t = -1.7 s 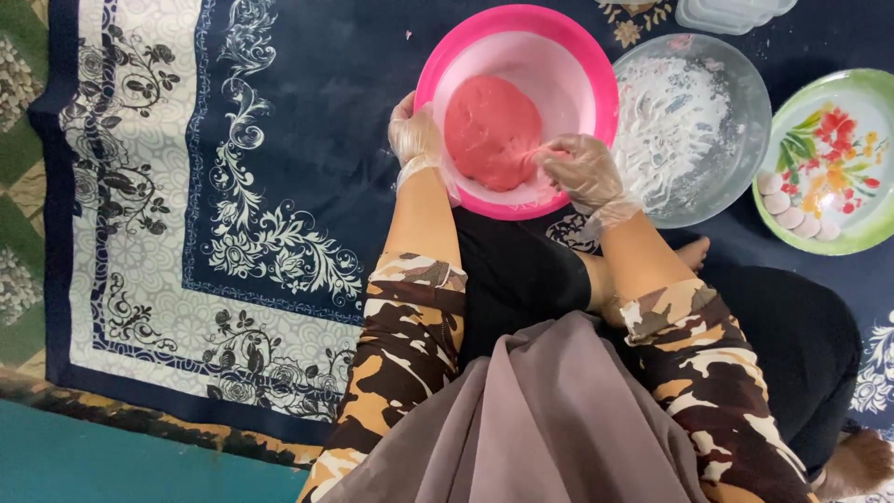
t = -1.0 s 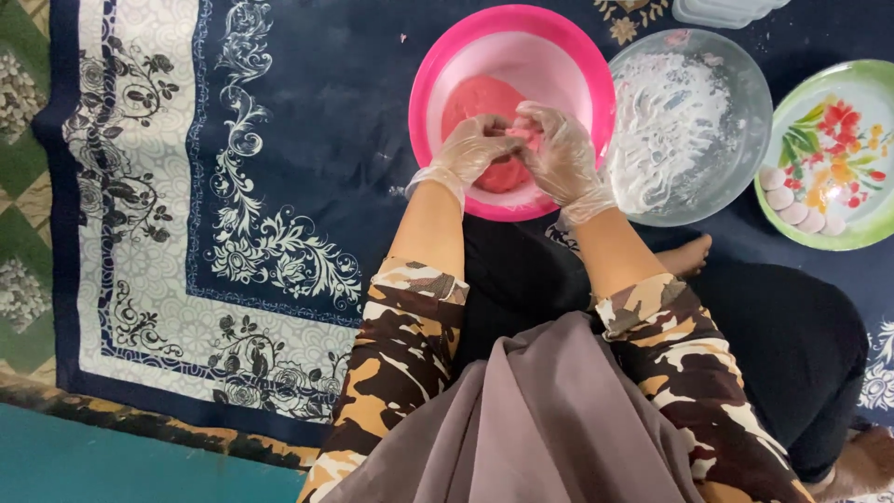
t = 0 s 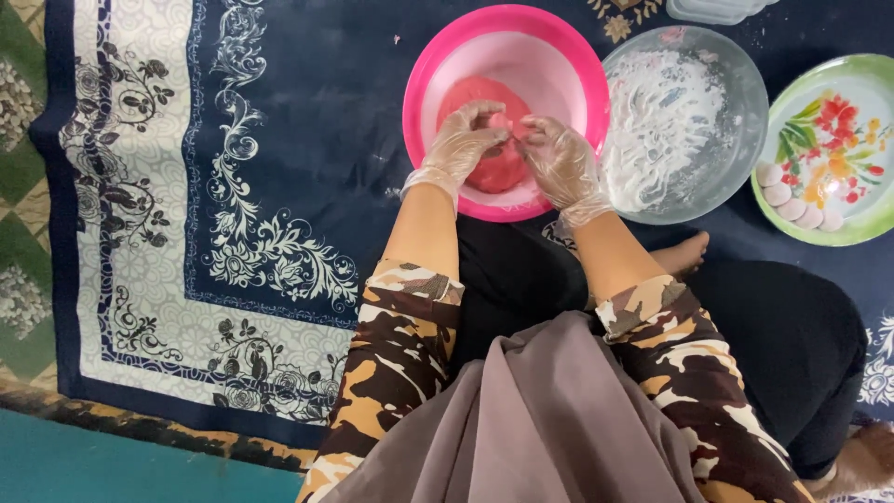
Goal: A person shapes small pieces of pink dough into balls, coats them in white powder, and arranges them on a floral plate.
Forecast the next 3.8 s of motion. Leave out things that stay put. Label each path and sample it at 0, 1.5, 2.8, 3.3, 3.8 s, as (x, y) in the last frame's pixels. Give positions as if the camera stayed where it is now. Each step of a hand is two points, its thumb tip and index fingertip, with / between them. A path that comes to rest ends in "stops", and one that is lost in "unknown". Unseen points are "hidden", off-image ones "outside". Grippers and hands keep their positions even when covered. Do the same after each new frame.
small piece of pink dough: (508, 127) (606, 153) (621, 190) (633, 187) (606, 170)
left hand: (510, 136)/(503, 107) (599, 152)/(590, 145) (592, 178)/(591, 185) (605, 171)/(604, 183) (596, 186)/(590, 171)
right hand: (513, 149)/(515, 132) (642, 172)/(625, 140) (657, 182)/(657, 177) (678, 168)/(690, 176) (669, 180)/(666, 160)

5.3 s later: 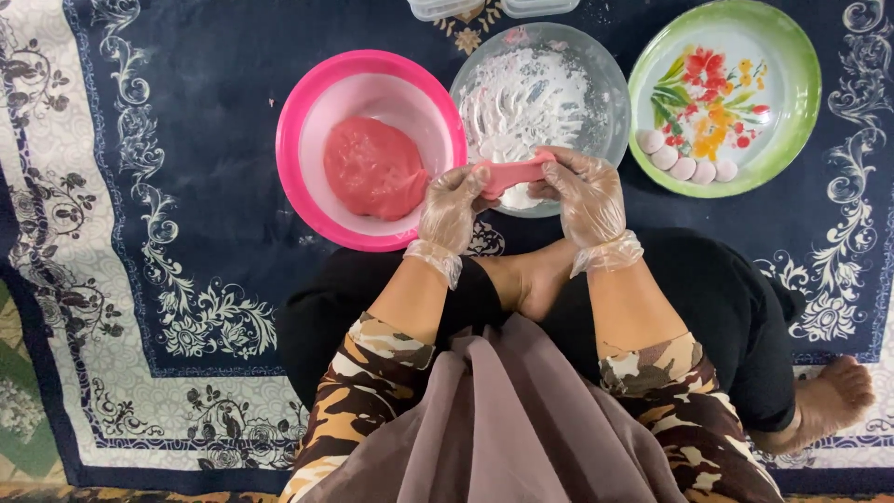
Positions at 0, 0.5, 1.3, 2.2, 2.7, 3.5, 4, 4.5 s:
small piece of pink dough: (513, 173) (498, 168) (511, 179) (515, 171) (496, 166) (513, 180) (519, 175) (524, 177)
left hand: (486, 169)/(486, 175) (507, 173)/(500, 169) (521, 188)/(510, 162) (486, 168)/(488, 174) (492, 172)/(492, 162) (516, 180)/(509, 168) (495, 170)/(492, 169) (515, 185)/(506, 191)
right hand: (547, 164)/(541, 158) (501, 192)/(512, 173) (504, 192)/(514, 165) (545, 163)/(553, 150) (513, 183)/(522, 149) (509, 186)/(518, 173) (543, 164)/(553, 159) (514, 178)/(535, 171)

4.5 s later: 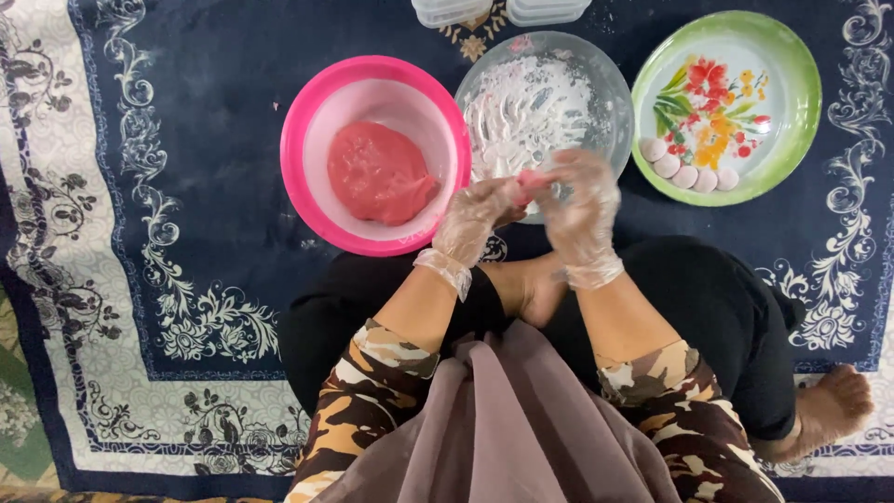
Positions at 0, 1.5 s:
left hand: (522, 191)/(512, 197) (525, 187)/(517, 178)
right hand: (521, 184)/(542, 177) (516, 187)/(523, 174)

